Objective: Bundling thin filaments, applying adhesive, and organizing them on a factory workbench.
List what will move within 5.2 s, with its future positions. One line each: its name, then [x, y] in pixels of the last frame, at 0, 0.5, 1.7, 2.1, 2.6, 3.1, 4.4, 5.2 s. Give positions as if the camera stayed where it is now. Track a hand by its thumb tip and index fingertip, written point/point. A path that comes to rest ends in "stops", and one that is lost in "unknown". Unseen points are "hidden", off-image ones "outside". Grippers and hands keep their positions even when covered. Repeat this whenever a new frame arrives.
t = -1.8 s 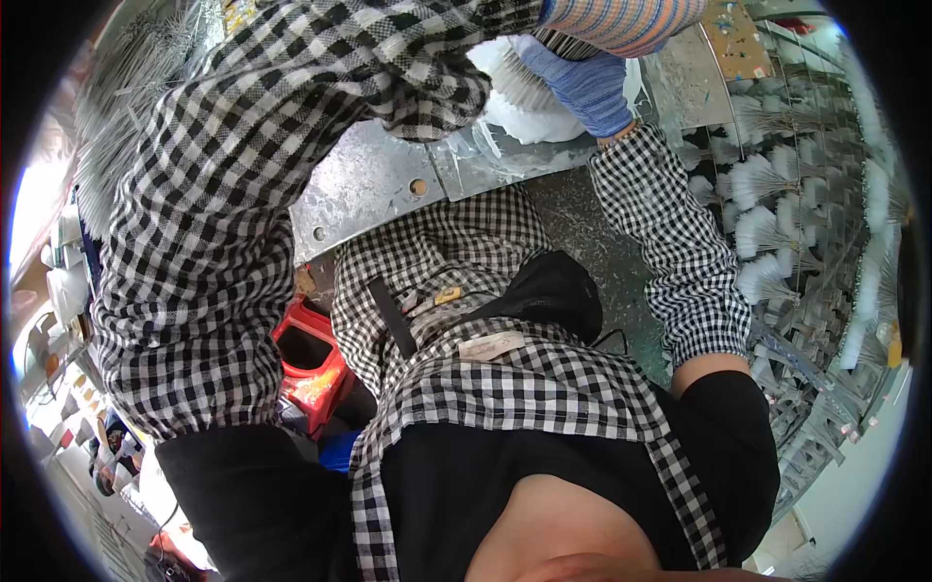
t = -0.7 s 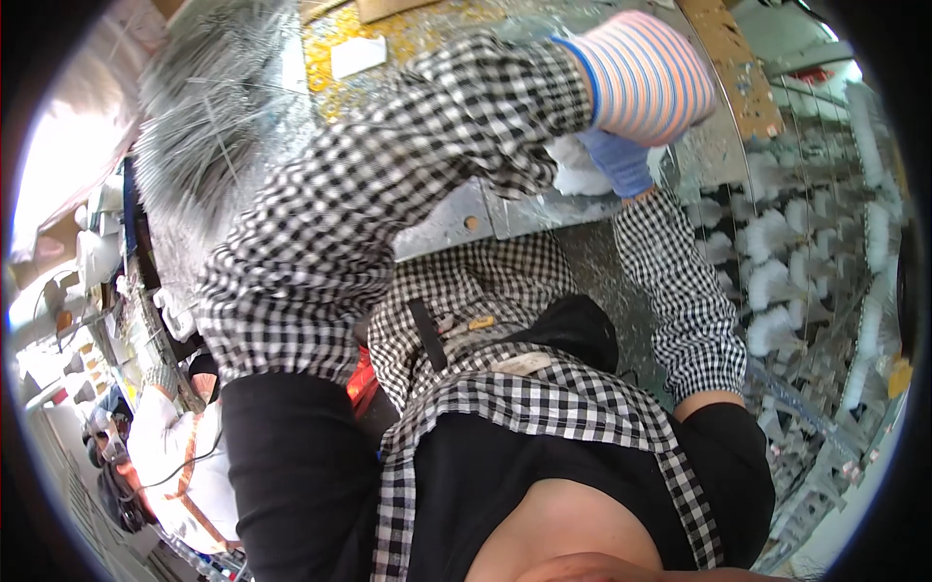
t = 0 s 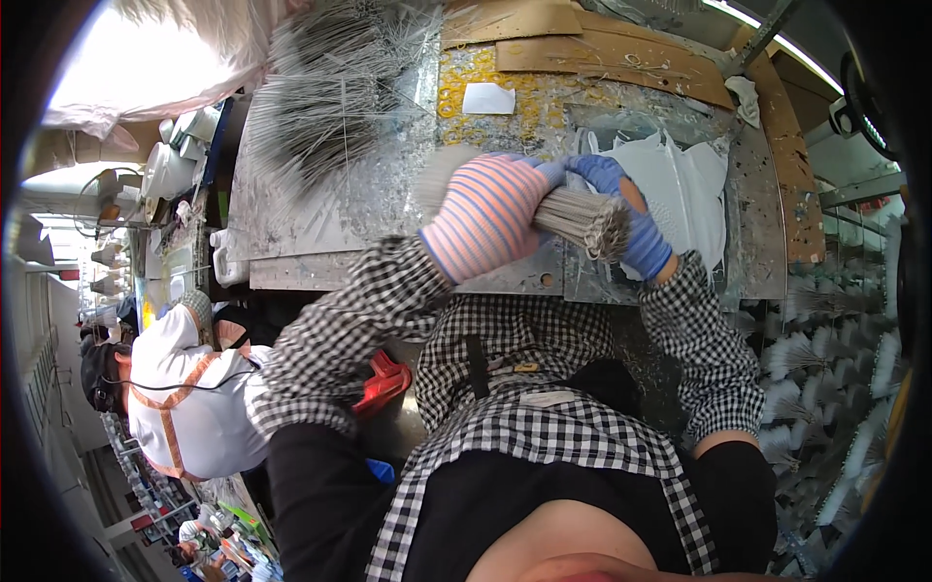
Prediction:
bundle of thin grey filaments: [550, 211] [467, 213] [420, 167] [491, 187] [493, 218] [489, 233] [394, 239] [478, 226]
left hand: [562, 232]/[559, 194] [470, 231]/[461, 200] [447, 136]/[443, 124] [536, 201]/[534, 191] [540, 241]/[540, 198] [452, 203]/[525, 196] [359, 255]/[388, 229] [451, 208]/[489, 189]
right hand: [568, 208]/[566, 168] [481, 117]/[478, 113] [516, 66]/[509, 34] [525, 129]/[544, 115] [463, 205]/[438, 199] [615, 177]/[618, 117] [562, 259]/[557, 252] [597, 248]/[595, 237]

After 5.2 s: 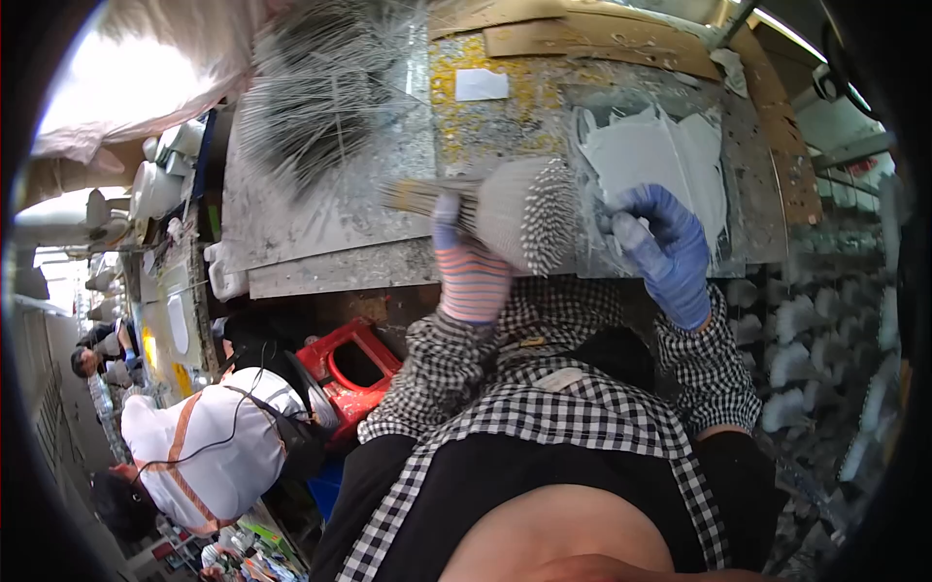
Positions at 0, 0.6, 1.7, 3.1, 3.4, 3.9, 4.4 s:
bundle of thin grey filaments: [488, 208] [469, 149] [549, 139] [666, 163] [659, 162] stops
yellow rubber band: [405, 195] [412, 76] hidden [675, 165] [679, 168] [683, 168] [684, 176]
left hand: [459, 191]/[495, 169] [481, 139]/[491, 126] [557, 128]/[555, 98] [650, 166]/[664, 135] [650, 171]/[666, 140] stops
right hand: [616, 222]/[611, 211] [510, 174]/[524, 136] [586, 169]/[587, 142] [628, 188]/[633, 159] [628, 187]/[637, 171] stops

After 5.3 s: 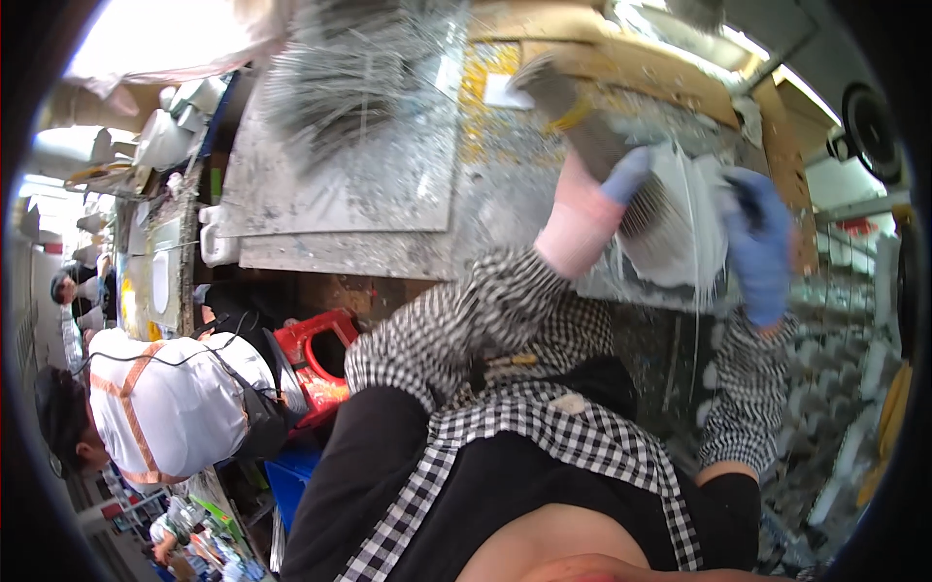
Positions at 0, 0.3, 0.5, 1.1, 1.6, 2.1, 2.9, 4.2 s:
bundle of thin grey filaments: [604, 153] [584, 241] [421, 132] [300, 40] outside outside stops
bundle of thin grey filaments: hidden hidden hidden hidden hidden hidden [357, 155] [356, 206]
yellow rubber band: [569, 116] [509, 193] [374, 80] outside hidden hidden hidden hidden
left hand: [637, 160]/[637, 143] [531, 178]/[589, 185] [449, 107]/[439, 71] [329, 10]/[315, 6] outside [374, 108]/[352, 23] [350, 179]/[342, 106] [370, 195]/[356, 170]
right hand: [721, 193]/[726, 174] [640, 26]/outside outside outside outside [464, 1]/outside [441, 162]/[433, 142] [357, 164]/[350, 154]

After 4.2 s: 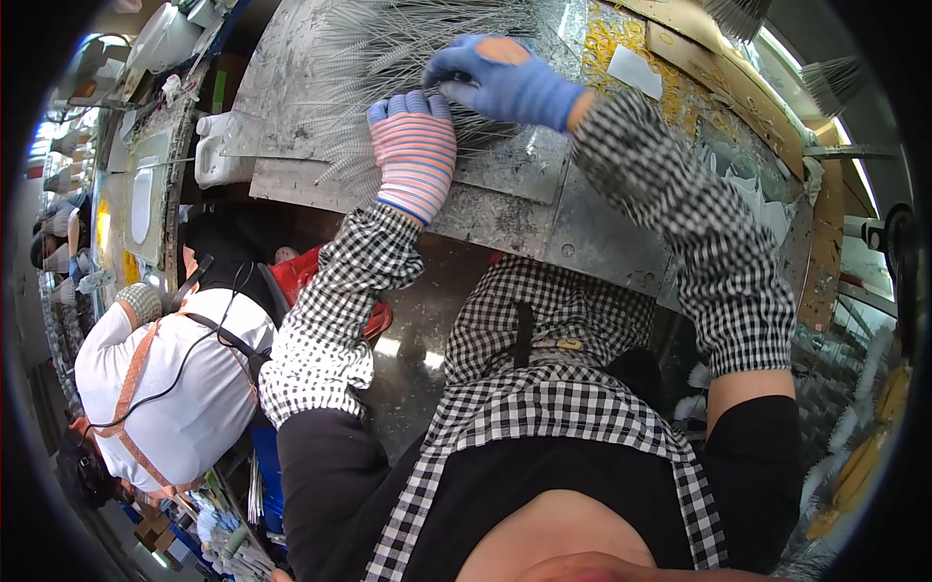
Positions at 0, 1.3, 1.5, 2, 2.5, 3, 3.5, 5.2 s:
bundle of thin grey filaments: [422, 134] [400, 204] [373, 245] [464, 278] [556, 285] [605, 156] [662, 175] [587, 283]
left hand: [439, 125]/[431, 95] [423, 207]/[413, 168] [399, 255]/[385, 215] [486, 292]/[488, 243] [572, 315]/[585, 262] [642, 195]/[641, 158] [671, 201]/[677, 158] [596, 245]/[597, 200]
right hand: [447, 89]/[436, 77] [410, 73]/[398, 68] [411, 62]/[411, 58] [463, 152]/[453, 139] [818, 112]/[808, 98] [652, 288]/[714, 201] [805, 246]/[834, 137] [585, 263]/[606, 210]

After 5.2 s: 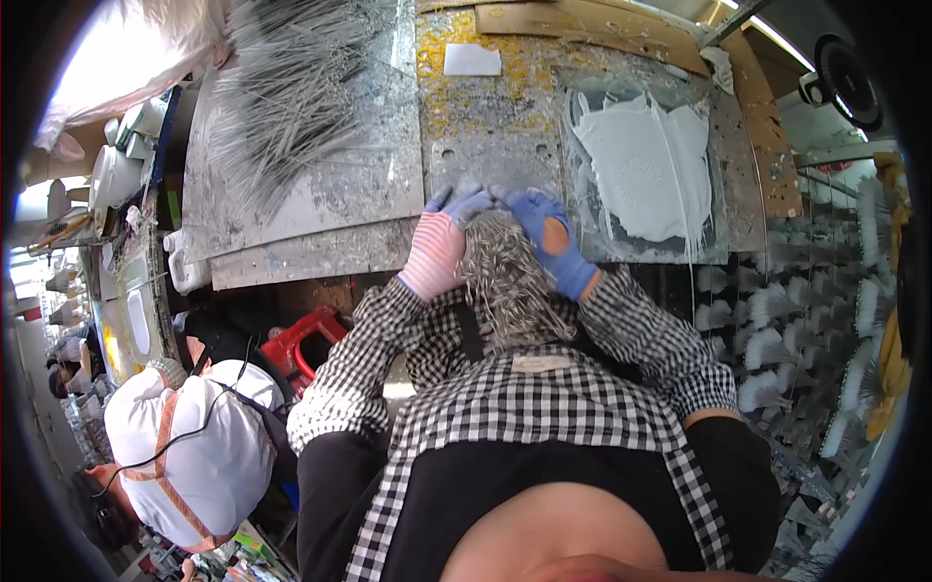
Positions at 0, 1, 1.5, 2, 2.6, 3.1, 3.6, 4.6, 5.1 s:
bundle of thin grey filaments: [504, 269] [639, 194] [487, 237] [497, 248] [473, 282] [499, 208] [487, 193] [470, 174] [460, 243]
left hand: [492, 231]/[486, 189] [337, 316]/[337, 313] [515, 318]/[508, 283] [528, 322]/[514, 289] [483, 319]/[474, 257] [561, 218]/[558, 122] [543, 170]/[545, 132] [522, 194]/[505, 173] [469, 280]/[473, 156]
right hand: [498, 251]/[498, 194] [631, 269]/[624, 256] [495, 313]/[496, 281] [497, 327]/[486, 303] [518, 354]/[513, 341] [532, 212]/[507, 148] [386, 273]/[317, 180] [472, 241]/[468, 165] [514, 339]/[494, 282]

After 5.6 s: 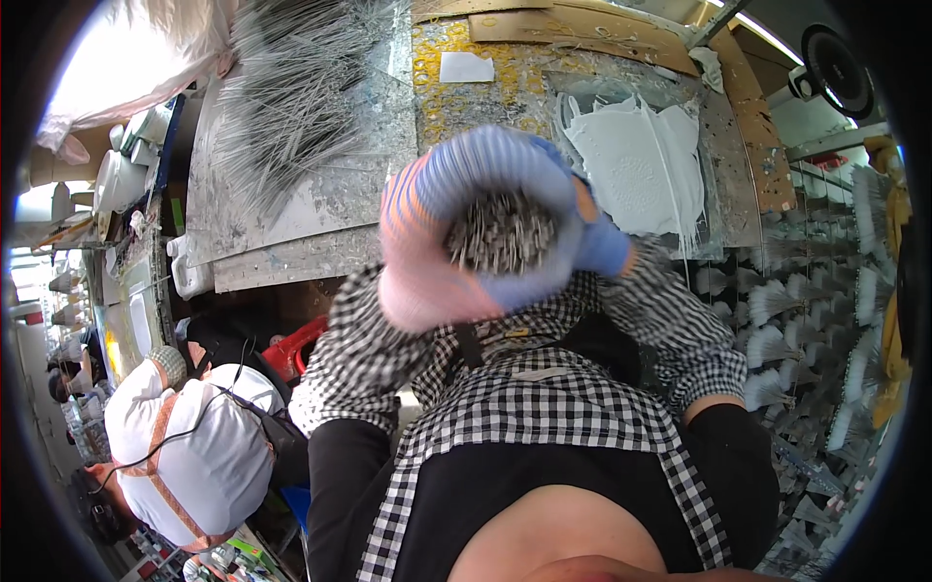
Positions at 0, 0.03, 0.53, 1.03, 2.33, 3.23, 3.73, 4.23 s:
bundle of thin grey filaments: [501, 233] [497, 206] [493, 147] hidden [627, 189] [634, 191] [628, 201] [629, 165]
left hand: [565, 215]/[562, 177] [555, 185]/[544, 152] [539, 135]/[517, 107] [557, 161]/[567, 127] [675, 157]/[675, 149] [692, 163]/[690, 154] [686, 166]/[689, 158] [642, 184]/[653, 124]
right hand: [503, 239]/[502, 152] [486, 225]/[492, 148] [462, 213]/[486, 152] [501, 162]/[474, 138] [608, 176]/[638, 144] [607, 177]/[641, 145] [605, 181]/[622, 154] [559, 193]/[566, 145]

